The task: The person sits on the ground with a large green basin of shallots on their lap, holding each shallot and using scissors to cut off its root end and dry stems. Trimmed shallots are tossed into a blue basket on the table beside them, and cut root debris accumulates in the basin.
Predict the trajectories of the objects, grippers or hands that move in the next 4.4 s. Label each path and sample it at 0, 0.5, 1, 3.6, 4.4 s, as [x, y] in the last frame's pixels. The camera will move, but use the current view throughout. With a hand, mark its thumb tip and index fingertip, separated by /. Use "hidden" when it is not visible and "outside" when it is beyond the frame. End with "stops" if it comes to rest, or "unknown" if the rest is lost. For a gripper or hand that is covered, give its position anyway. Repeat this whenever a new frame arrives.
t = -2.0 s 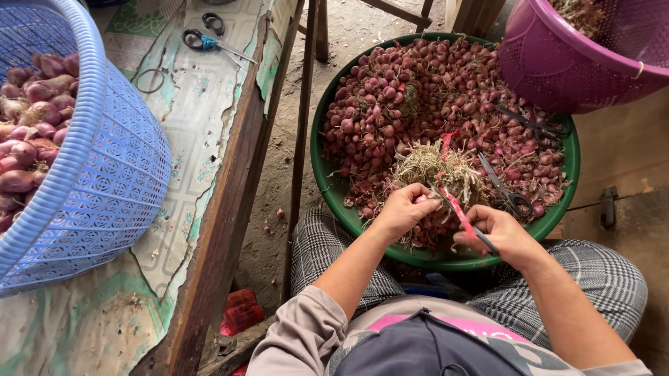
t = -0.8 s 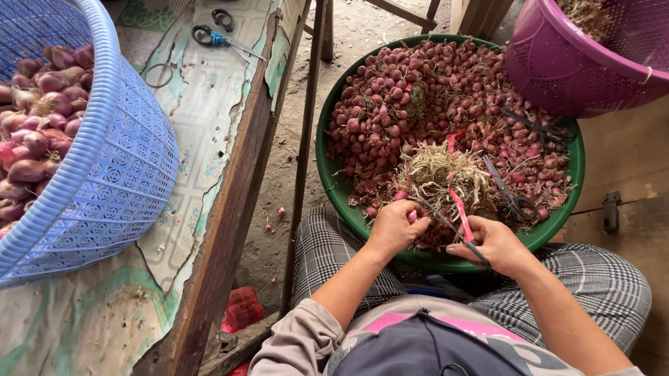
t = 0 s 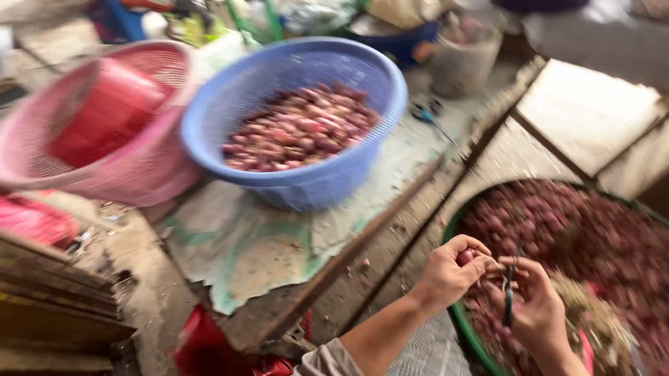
large black-handled scissors: [509, 288] [547, 291] [604, 358] [566, 328] outside
shallot bunch with dry stems and red tie: [580, 319] [580, 319] [574, 337] [544, 331] [573, 339]
left hand: [486, 254]/[485, 252] [416, 123]/[381, 74] [556, 337]/[569, 323] outside [532, 335]/[539, 320]
right hand: [489, 290]/[503, 261] [536, 303]/[560, 284] [580, 342]/[634, 337] [563, 335]/[583, 319] outside

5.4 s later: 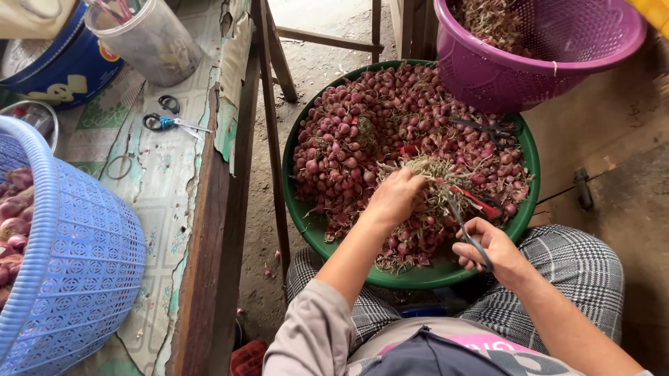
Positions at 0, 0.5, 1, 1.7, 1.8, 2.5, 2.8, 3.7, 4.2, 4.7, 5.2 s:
large black-handled scissors: [465, 232] [436, 229] [455, 230] [448, 237] [455, 231] [456, 249] [459, 253] [462, 243] [469, 248] [449, 252] [444, 222]
shallot bunch with dry stems and red tie: [432, 198] [426, 197] [426, 199] [423, 200] [423, 200] [427, 198] [426, 198] [426, 198] [424, 199] [417, 200] [417, 200]
small handful of shallots: hidden [405, 214] [396, 219] [383, 226] [381, 227] [394, 225] [398, 224] hidden hidden [412, 232] [415, 238]
left hand: [417, 198]/[421, 183] [420, 214]/[410, 212] [407, 208]/[400, 201] [398, 211]/[395, 210] [392, 207]/[391, 208] [405, 228]/[399, 214] [406, 225]/[399, 221] [419, 229]/[415, 216] [423, 228]/[417, 215] [416, 232]/[415, 231] [423, 238]/[420, 236]
right hand: [458, 246]/[460, 236] [432, 245]/[438, 239] [447, 241]/[450, 233] [437, 247]/[444, 239] [447, 246]/[452, 236] [448, 263]/[452, 252] [454, 268]/[456, 257] [456, 256]/[459, 246] [469, 266]/[471, 255] [445, 266]/[448, 258] [433, 234]/[435, 211]

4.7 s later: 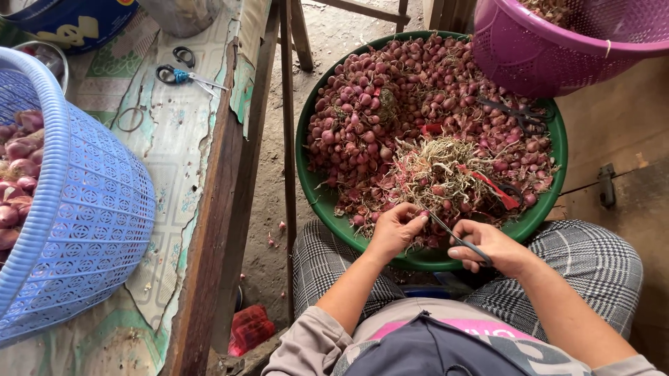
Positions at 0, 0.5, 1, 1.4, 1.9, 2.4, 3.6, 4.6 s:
large black-handled scissors: [457, 238] [456, 208] [450, 201] [379, 169] [491, 145] [480, 203] [484, 200] [465, 203]
small handful of shallots: [420, 215] [424, 220] [415, 213] [330, 178] hidden hidden hidden hidden
left hand: [425, 215]/[423, 215] [432, 222]/[429, 219] [421, 209]/[422, 208] [334, 175]/[334, 175] [307, 144]/[297, 136] [422, 183]/[415, 173] [430, 178]/[416, 156] [426, 180]/[418, 166]
right hand: [451, 251]/[454, 244] [443, 218]/[447, 196] [434, 201]/[439, 176] [365, 187]/[359, 149] [468, 160]/[485, 145] [470, 215]/[475, 202] [465, 205]/[467, 176] [458, 216]/[466, 205]

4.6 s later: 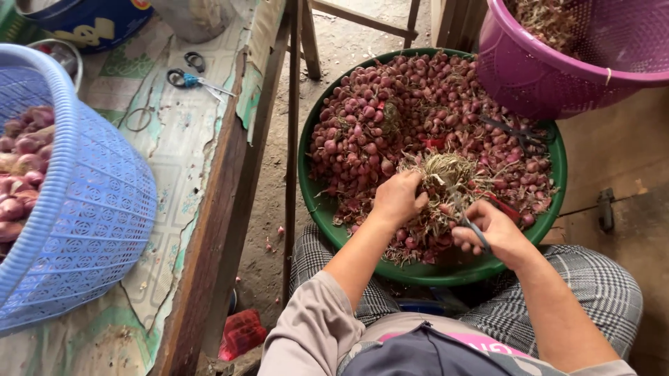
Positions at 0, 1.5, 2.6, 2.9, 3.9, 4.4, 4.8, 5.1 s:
large black-handled scissors: [463, 218] [449, 222] [423, 215] [422, 216] [500, 233] [469, 255] [472, 260] [455, 253]
shallot bunch with dry stems and red tie: [441, 193] [441, 192] [416, 191] [415, 189] [439, 190] stops
small handful of shallots: hidden hidden hidden hidden hidden [418, 217] [415, 225] [421, 237]
left hand: [425, 194]/[419, 179] [423, 186]/[417, 185] [402, 189]/[400, 192] [402, 191]/[399, 193] [434, 208]/[435, 201] [424, 221]/[419, 211] [428, 224]/[420, 221] [434, 233]/[427, 232]
right hand: [456, 231]/[464, 221] [441, 229]/[446, 231] [410, 222]/[418, 218] [408, 221]/[415, 217] [490, 254]/[506, 240] [465, 265]/[468, 264] [470, 271]/[475, 270] [450, 263]/[457, 261]

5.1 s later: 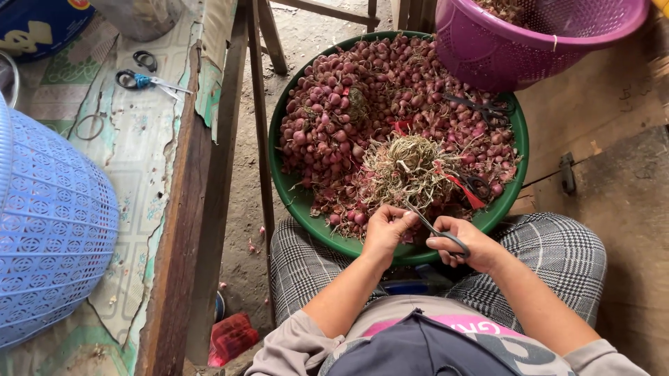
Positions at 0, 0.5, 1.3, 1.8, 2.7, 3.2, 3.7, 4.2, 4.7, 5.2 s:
large black-handled scissors: [435, 231] [438, 229] [483, 232] [476, 241] [456, 232] [485, 219] [463, 220] [454, 216] [483, 233] [460, 233]
left hand: [413, 214]/[407, 214] [413, 216]/[410, 213] [415, 218]/[409, 210] [419, 223]/[412, 222] [424, 225]/[422, 227] [430, 211]/[428, 211] [425, 204]/[424, 210] [412, 206]/[417, 209] [424, 216]/[409, 214] [421, 219]/[420, 220]
right hand: [431, 241]/[437, 238] [434, 241]/[442, 235] [478, 251]/[490, 237] [473, 258]/[482, 246] [454, 250]/[463, 239] [480, 237]/[493, 218] [455, 233]/[463, 224] [447, 231]/[455, 220] [474, 252]/[489, 235] [457, 249]/[463, 237]

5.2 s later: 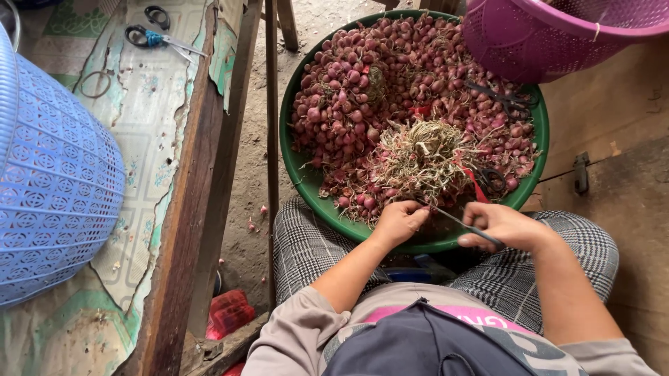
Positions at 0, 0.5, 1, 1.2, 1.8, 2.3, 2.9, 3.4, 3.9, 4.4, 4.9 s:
large black-handled scissors: [465, 226] [457, 222] [451, 218] [446, 220] [446, 221] [457, 221] [442, 214] [399, 184] [332, 131] [459, 129] [482, 127]
small handful of shallots: [416, 212] [413, 211] [399, 222] hidden hidden hidden [400, 199] [378, 172] hidden hidden hidden
left hand: [426, 209]/[425, 211] [422, 206]/[424, 218] [407, 203]/[411, 212] [389, 187]/[388, 192] [399, 210]/[399, 194] [407, 200]/[398, 191] [412, 194]/[411, 201] [380, 158]/[382, 163] outside [352, 156]/[338, 144] [409, 171]/[405, 141]
right hand: [461, 242]/[468, 230] [452, 238]/[462, 227] [442, 231]/[450, 219] [440, 232]/[447, 220] [440, 234]/[447, 222] [452, 233]/[458, 224] [436, 226]/[444, 219] [387, 195]/[387, 168] [324, 147]/[324, 114] [434, 148]/[458, 112] [457, 142]/[462, 114]

